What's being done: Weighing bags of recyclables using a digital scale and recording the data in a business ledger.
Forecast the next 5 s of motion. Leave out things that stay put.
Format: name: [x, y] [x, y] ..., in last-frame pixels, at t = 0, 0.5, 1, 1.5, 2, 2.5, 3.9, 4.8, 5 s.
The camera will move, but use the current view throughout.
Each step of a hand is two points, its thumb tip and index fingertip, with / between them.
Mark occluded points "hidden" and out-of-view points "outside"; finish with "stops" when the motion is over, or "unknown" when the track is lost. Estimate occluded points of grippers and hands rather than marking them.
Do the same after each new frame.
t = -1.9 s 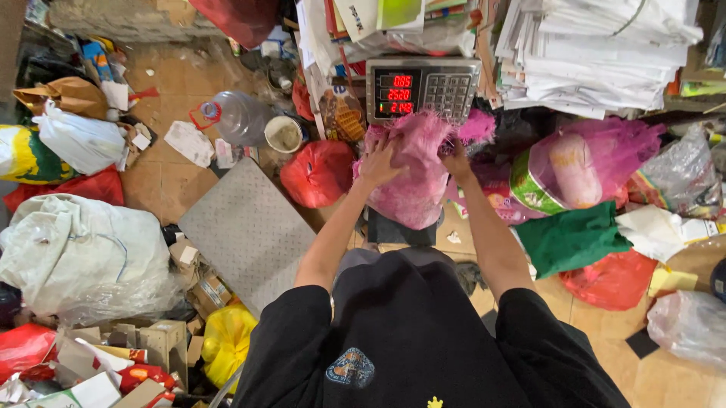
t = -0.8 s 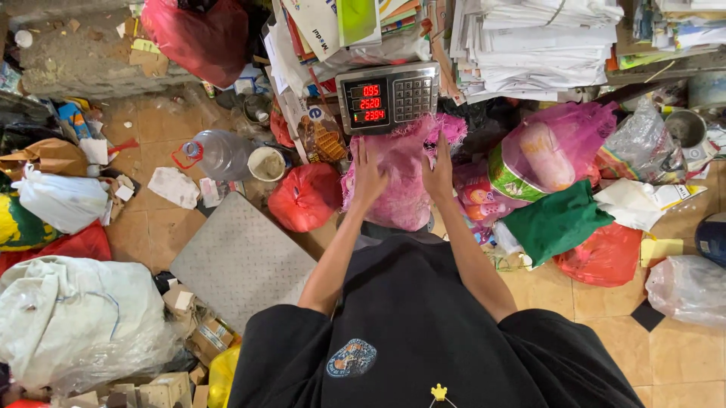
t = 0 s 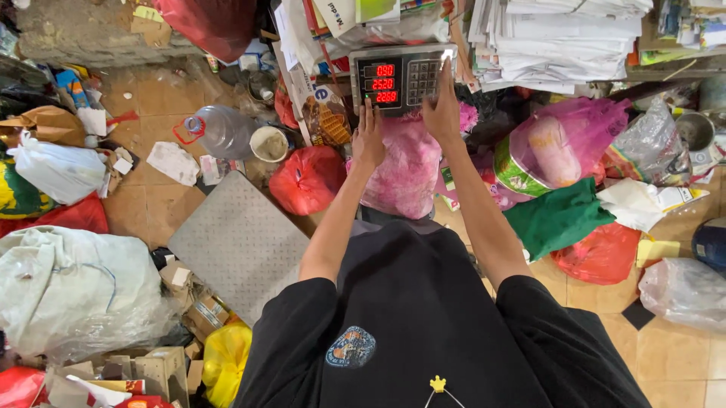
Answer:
right hand: [425, 98]/[450, 56] [421, 107]/[444, 68] [418, 113]/[427, 77] [411, 111]/[425, 69] [407, 117]/[414, 84] [415, 114]/[424, 81] [427, 100]/[445, 62] [411, 113]/[422, 81] [412, 110]/[422, 76]

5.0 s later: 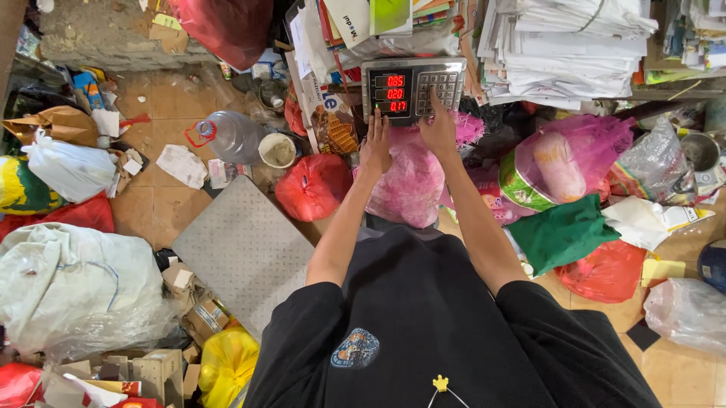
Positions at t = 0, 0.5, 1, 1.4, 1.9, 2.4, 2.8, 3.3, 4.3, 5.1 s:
right hand: [423, 117]/[435, 84] [438, 110]/[456, 79] [428, 117]/[441, 84] [428, 117]/[443, 84] [437, 111]/[457, 76] [418, 129]/[431, 97] [415, 120]/[432, 87] [414, 132]/[430, 99] [422, 120]/[441, 85] [423, 137]/[441, 103]

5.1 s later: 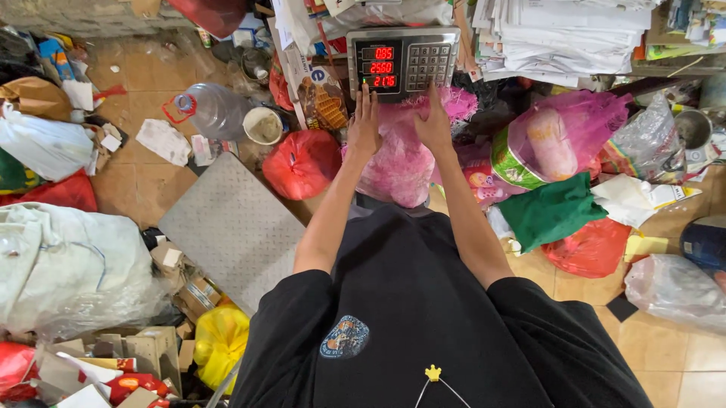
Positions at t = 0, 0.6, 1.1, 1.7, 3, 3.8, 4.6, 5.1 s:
small lined notebook with green cover: outside outside outside outside [343, 205] [452, 247] [445, 252] [411, 258]
blue pencil: hidden hidden hidden hidden hidden [415, 199] [417, 225] [406, 228]
left hand: [374, 133]/[373, 91] [373, 133]/[372, 91] [376, 89]/[372, 84] outside [347, 176]/[369, 175] [400, 218]/[417, 209] [405, 200]/[421, 193] [386, 219]/[399, 210]
right hand: [416, 115]/[435, 78] [417, 113]/[435, 80] [412, 96]/[428, 59] [420, 112]/[432, 83] [373, 201]/[372, 178] [428, 222]/[430, 203] [410, 209]/[413, 197] [371, 231]/[398, 206]

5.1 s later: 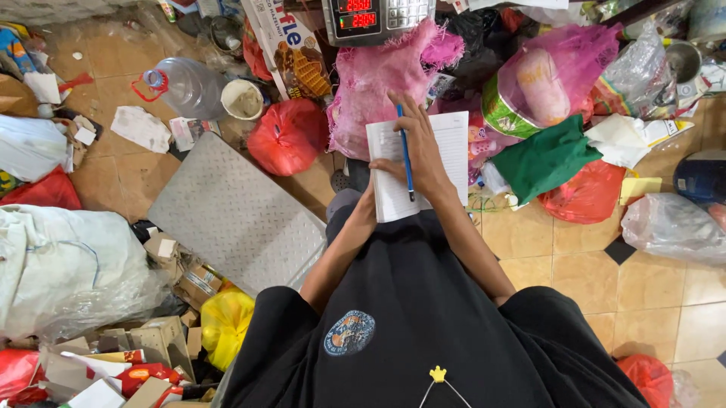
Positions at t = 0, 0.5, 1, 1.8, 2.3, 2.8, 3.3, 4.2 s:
small lined notebook with green cover: [417, 164] [415, 165] [408, 160] [415, 153] [412, 154] [421, 140] [423, 142] [417, 151]
blue pencil: [406, 153] [423, 151] [473, 115] [394, 144] [417, 142] [444, 176] [448, 173] [450, 180]
left hand: [383, 166]/[395, 156] [386, 145]/[413, 142] [371, 141]/[399, 138] [384, 138]/[403, 132] [373, 163]/[390, 153] [367, 162]/[387, 146] [373, 166]/[395, 144] [370, 180]/[390, 177]
right hand: [369, 162]/[396, 127] [386, 151]/[412, 130] [470, 91]/[461, 98] [377, 122]/[385, 118] [389, 115]/[388, 98] [383, 162]/[399, 160] [384, 160]/[405, 162] [385, 167]/[405, 174]

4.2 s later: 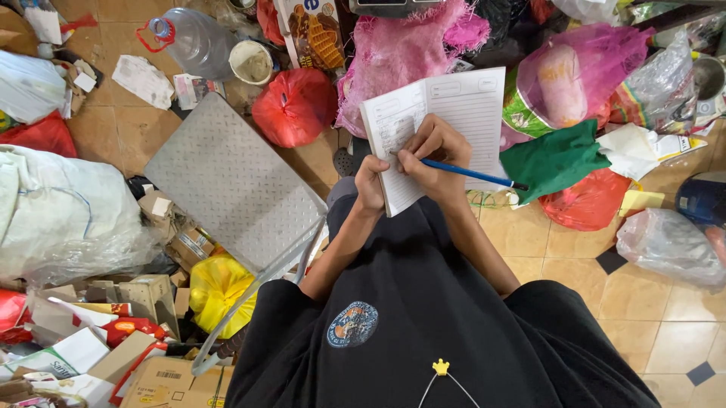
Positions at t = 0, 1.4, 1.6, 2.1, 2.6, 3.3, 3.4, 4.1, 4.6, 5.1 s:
small lined notebook with green cover: [433, 138] [426, 146] [427, 146] [434, 150] [434, 153] [437, 155] [437, 154] [430, 151] stops
blue pencil: [466, 172] [467, 179] [467, 183] [480, 194] [472, 206] [474, 209] [474, 207] [478, 200] stops
left hand: [380, 162]/[401, 162] [376, 168]/[399, 167] [376, 170]/[399, 163] [377, 170]/[404, 151] [372, 179]/[403, 157] stops
right hand: [400, 151]/[421, 161] [403, 154]/[422, 163] [403, 154]/[423, 164] [415, 160]/[436, 170] [413, 172]/[433, 181] [416, 173]/[438, 183] [418, 172]/[440, 183] [422, 166]/[444, 178] [421, 169]/[444, 179] [425, 164]/[445, 176]

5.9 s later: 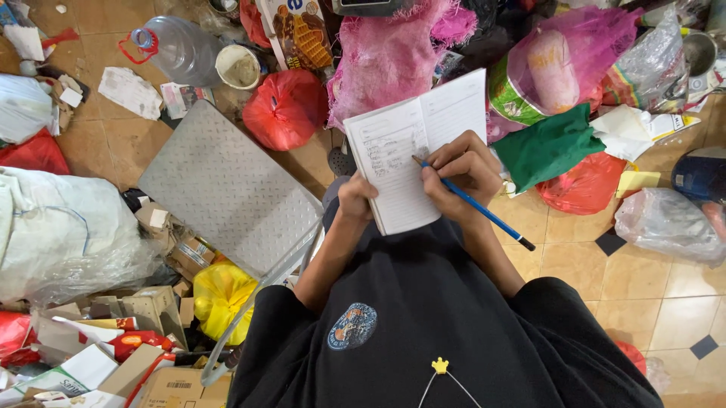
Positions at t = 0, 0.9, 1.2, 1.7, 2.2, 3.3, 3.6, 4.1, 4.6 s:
blue pencil: [475, 204] [484, 196] [478, 197] [483, 194] [480, 194] [491, 187] stops
left hand: [368, 191]/[394, 153] [385, 190]/[392, 152] stops
right hand: [424, 165]/[445, 173] [426, 160]/[448, 171] [423, 160]/[446, 173] [426, 159]/[447, 173] [426, 158]/[447, 171] [435, 156]/[456, 170] [434, 153]/[455, 170] [436, 152]/[458, 168] [442, 151]/[462, 169]

